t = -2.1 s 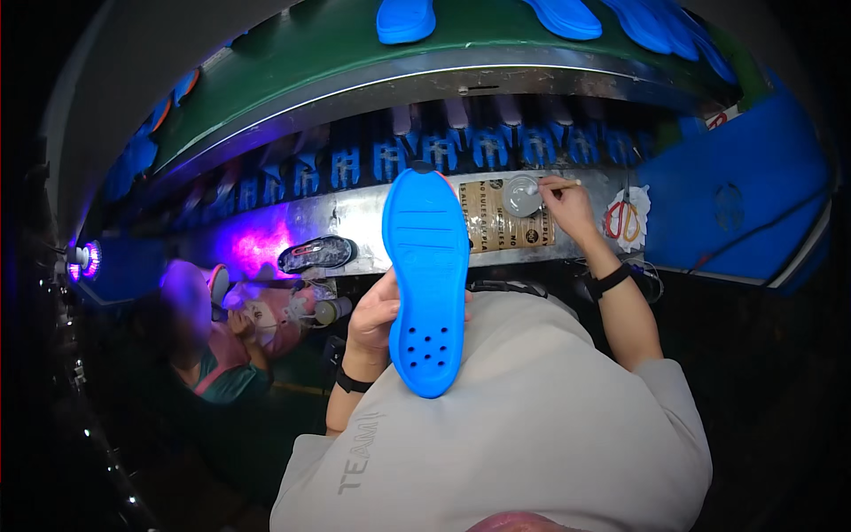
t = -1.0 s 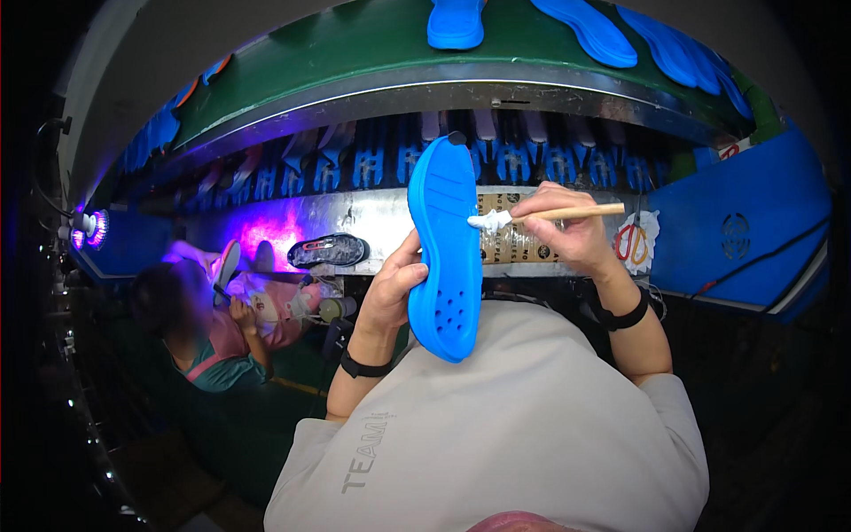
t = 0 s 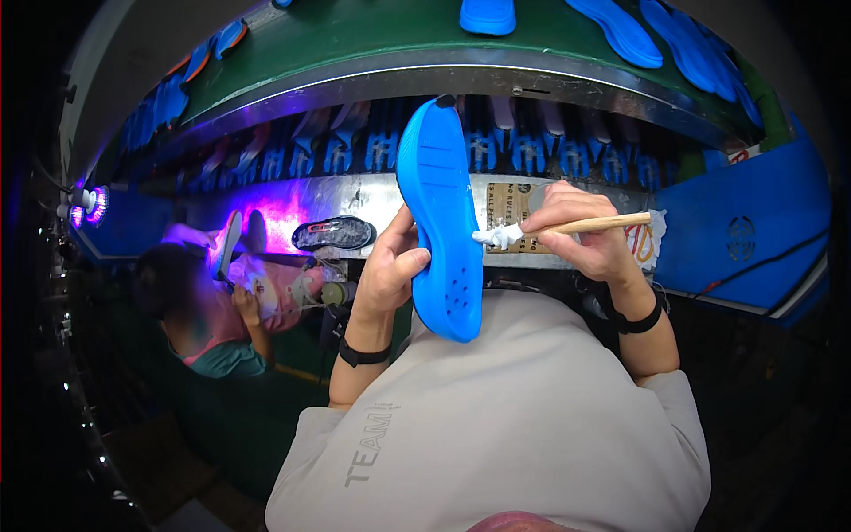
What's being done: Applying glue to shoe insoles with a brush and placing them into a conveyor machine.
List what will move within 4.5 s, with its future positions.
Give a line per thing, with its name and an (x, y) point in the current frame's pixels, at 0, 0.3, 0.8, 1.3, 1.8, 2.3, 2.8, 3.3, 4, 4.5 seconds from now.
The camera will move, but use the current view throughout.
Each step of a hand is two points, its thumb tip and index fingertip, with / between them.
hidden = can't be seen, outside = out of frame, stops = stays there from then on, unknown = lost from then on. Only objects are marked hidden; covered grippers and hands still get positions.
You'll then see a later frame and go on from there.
wooden glue brush with white tip: (564, 227) (558, 237) (589, 203) (600, 208) (580, 198) (573, 204) (579, 201) (588, 198) (546, 165) (550, 190)
blue shoe sole: (441, 219) (429, 212) (378, 25) hidden hidden hidden (411, 12) stops
blue shoe sole: hidden hidden hidden hidden hidden hidden (288, 78) (302, 93) (435, 185) (439, 181)
left hand: (429, 255)/(437, 192) (416, 244)/(422, 184) (351, 3)/(371, 3) (257, 100)/(255, 93) (258, 72)/(256, 67) (275, 58)/(271, 55) (274, 91)/(280, 92) (267, 125)/(316, 92) (442, 258)/(434, 180) (441, 255)/(441, 178)
right hand: (540, 239)/(532, 231) (536, 252)/(526, 241) (583, 210)/(570, 194) (591, 208)/(585, 200) (566, 198)/(566, 198) (563, 205)/(563, 206) (569, 202)/(570, 198) (576, 199)/(573, 195) (528, 171)/(516, 157) (531, 197)/(522, 186)

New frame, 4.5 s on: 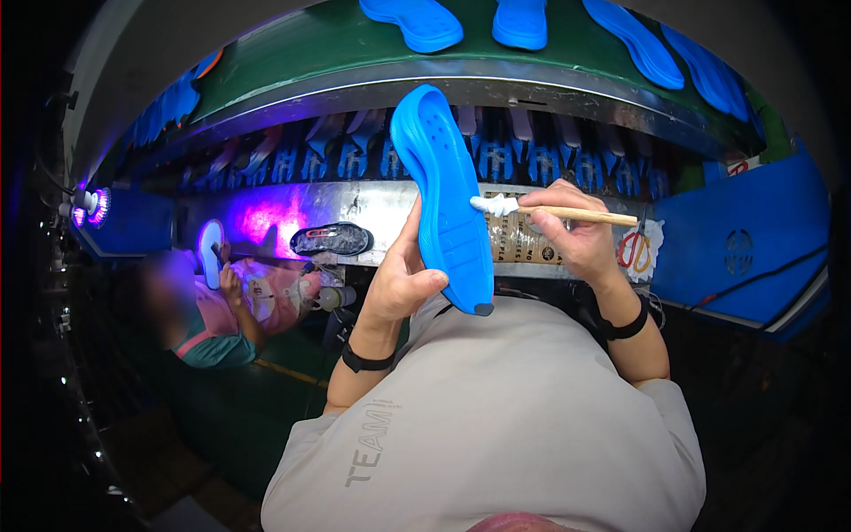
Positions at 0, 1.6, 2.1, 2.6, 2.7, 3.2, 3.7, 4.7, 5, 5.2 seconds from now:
wooden glue brush with white tip: (555, 211) (596, 226) (593, 218) (584, 217) (584, 214) (575, 216) (567, 214) (562, 212) (576, 215) (573, 209)
blue shoe sole: (445, 199) (405, 180) (408, 175) (382, 175) (359, 164) hidden hidden hidden hidden hidden
blue shoe sole: hidden hidden hidden hidden hidden hidden hidden (375, 295) (400, 276) (410, 237)
left hand: (446, 275)/(448, 193) (339, 224)/(434, 185) (347, 220)/(428, 192) (317, 216)/(413, 178) (300, 204)/(399, 167) (217, 47)/(260, 27) (184, 99)/(195, 103) (327, 237)/(353, 211) (376, 294)/(426, 264) (390, 261)/(413, 227)
right hand: (535, 218)/(527, 206) (591, 230)/(576, 219) (588, 221)/(574, 212) (578, 218)/(565, 208) (580, 218)/(567, 208) (574, 216)/(566, 209) (556, 213)/(549, 210) (550, 216)/(551, 214) (563, 211)/(563, 206) (557, 207)/(556, 202)

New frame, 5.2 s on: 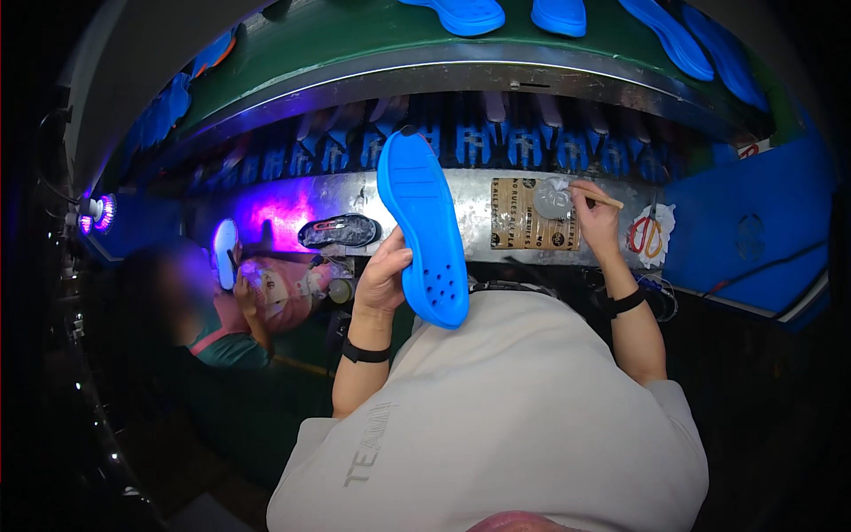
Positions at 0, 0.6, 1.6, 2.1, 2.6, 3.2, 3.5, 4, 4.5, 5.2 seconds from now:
wooden glue brush with white tip: (588, 194) (534, 169) (544, 210) (544, 229) (561, 212) (571, 218) (575, 201) (584, 194) (579, 198) (504, 192)
blue shoe sole: (424, 227) (443, 223) (438, 217) (423, 211) (321, 85) (322, 62) (323, 49) (324, 30) stops
blue shoe sole: hidden hidden hidden hidden hidden hidden hidden (259, 90) (316, 147) (397, 208)
left hand: (405, 252)/(427, 217) (426, 256)/(448, 212) (424, 254)/(441, 201) (404, 236)/(427, 195) (282, 73)/(324, 49) (230, 80)/(233, 76) (239, 75)/(237, 71) (246, 111)/(257, 113) (291, 188)/(333, 135) (376, 264)/(407, 197)
right hand: (571, 193)/(570, 187) (515, 176)/(505, 160) (522, 218)/(514, 210) (519, 245)/(511, 236) (552, 225)/(536, 209) (557, 215)/(553, 205) (566, 202)/(568, 200) (569, 194)/(569, 189) (564, 200)/(560, 190) (481, 199)/(474, 184)

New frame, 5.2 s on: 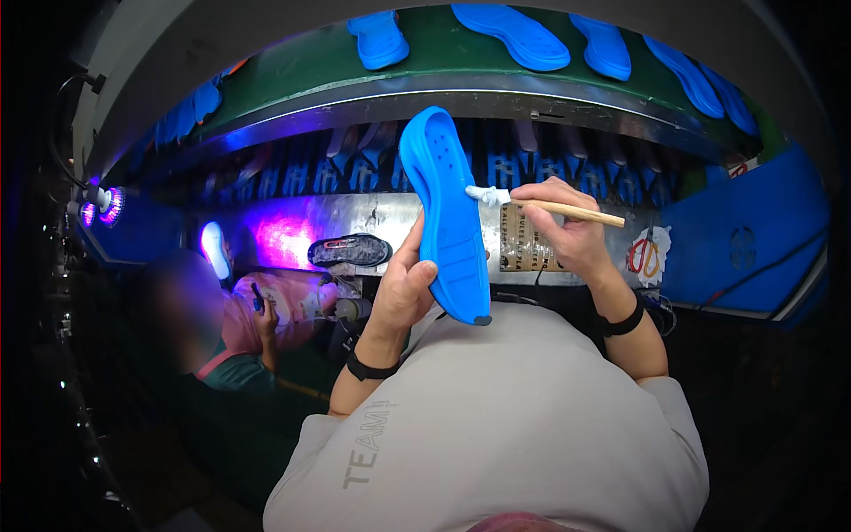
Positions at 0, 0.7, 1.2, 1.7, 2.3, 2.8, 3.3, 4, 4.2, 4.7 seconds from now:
wooden glue brush with white tip: (545, 205) (547, 258) (551, 246) (558, 272) (556, 229) (561, 218) (561, 214) (571, 216) (589, 215) (560, 199)
blue shoe sole: (447, 215) (423, 197) (429, 207) (416, 206) (338, 172) hidden hidden hidden hidden hidden
blue shoe sole: hidden hidden hidden hidden hidden hidden (206, 114) (376, 267) (403, 249) (421, 228)
left hand: (433, 264)/(450, 208) (414, 255)/(431, 193) (417, 267)/(429, 202) (407, 274)/(418, 195) (277, 194)/(360, 158) (217, 71)/(238, 62) (206, 132)/(207, 142) (307, 214)/(318, 202) (362, 236)/(396, 213) (406, 254)/(414, 206)
right hand: (525, 210)/(519, 197) (528, 267)/(517, 260) (535, 254)/(524, 244) (537, 284)/(527, 275) (547, 234)/(536, 223) (551, 217)/(543, 211) (548, 216)/(545, 212) (565, 217)/(566, 216) (576, 210)/(577, 203) (549, 201)/(542, 193)

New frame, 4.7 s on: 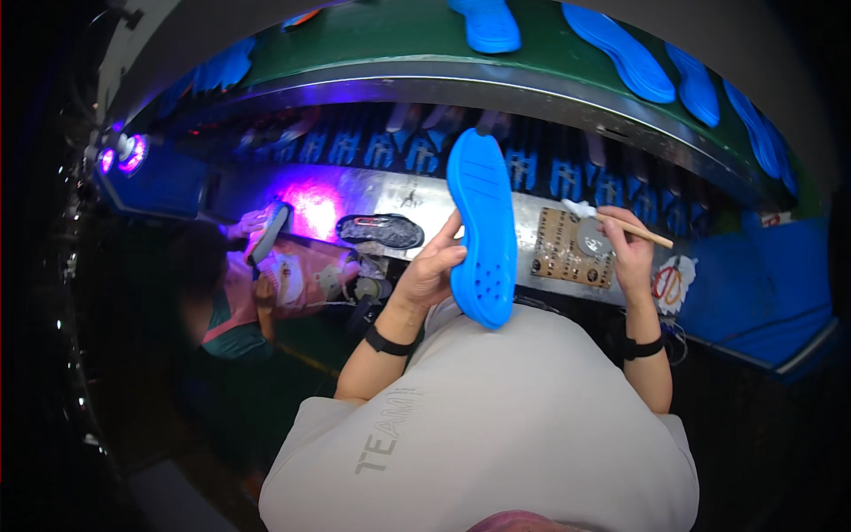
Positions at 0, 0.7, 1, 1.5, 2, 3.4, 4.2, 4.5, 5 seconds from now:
wooden glue brush with white tip: (617, 223) (597, 225) (610, 198) (604, 234) (607, 254) (625, 233) (635, 234) (632, 233) (600, 200)
blue shoe sole: (483, 227) (506, 233) (512, 242) (513, 229) (503, 222) hidden (424, 23) stops
blue shoe sole: hidden hidden hidden hidden hidden hidden (344, 98) (398, 148) (490, 205)
left hand: (466, 252)/(476, 202) (480, 266)/(496, 209) (481, 271)/(503, 219) (487, 268)/(497, 204) (476, 256)/(489, 196) (313, 52)/(308, 46) (299, 119)/(357, 93) (381, 185)/(410, 137) (475, 253)/(492, 199)
right hand: (607, 223)/(600, 213) (581, 227)/(573, 216) (592, 200)/(584, 189) (585, 242)/(577, 233) (585, 264)/(578, 257) (611, 232)/(610, 230) (623, 229)/(623, 224) (618, 230)/(616, 226) (580, 205)/(572, 192)

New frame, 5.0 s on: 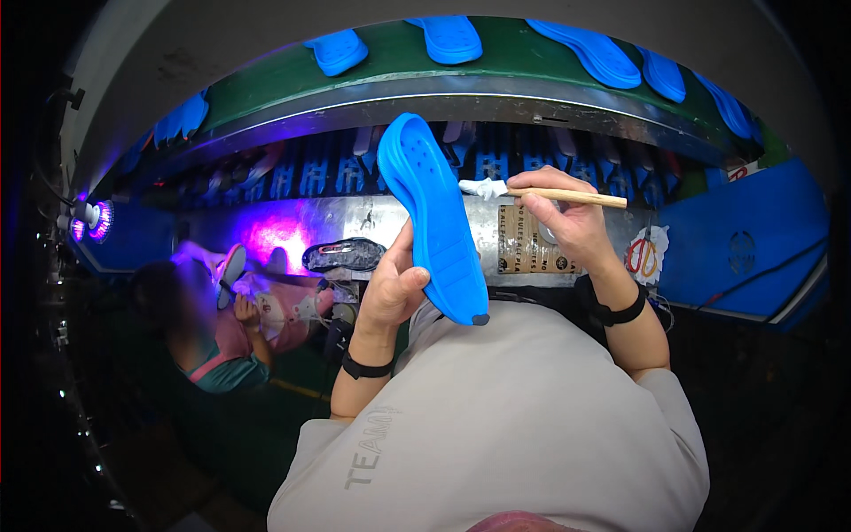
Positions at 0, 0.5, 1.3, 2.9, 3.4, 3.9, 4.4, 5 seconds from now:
wooden glue brush with white tip: (544, 193) (538, 220) (550, 251) (585, 224) (574, 217) (578, 226) (587, 219) (560, 205)
blue shoe sole: (435, 218) (433, 216) (409, 206) hidden hidden hidden hidden hidden
blue shoe sole: hidden hidden hidden hidden (196, 115) (256, 149) (407, 274) (446, 253)
left hand: (423, 270)/(439, 211) (416, 265)/(439, 208) (411, 274)/(418, 199) (208, 75)/(230, 68) (194, 128)/(202, 130) (197, 200)/(201, 212) (343, 247)/(385, 212) (431, 269)/(443, 229)
right hand: (524, 202)/(515, 190) (520, 229)/(511, 218) (525, 265)/(516, 257) (576, 224)/(568, 218) (563, 218)/(557, 214) (567, 227)/(569, 226) (574, 222)/(574, 221) (547, 208)/(537, 199)

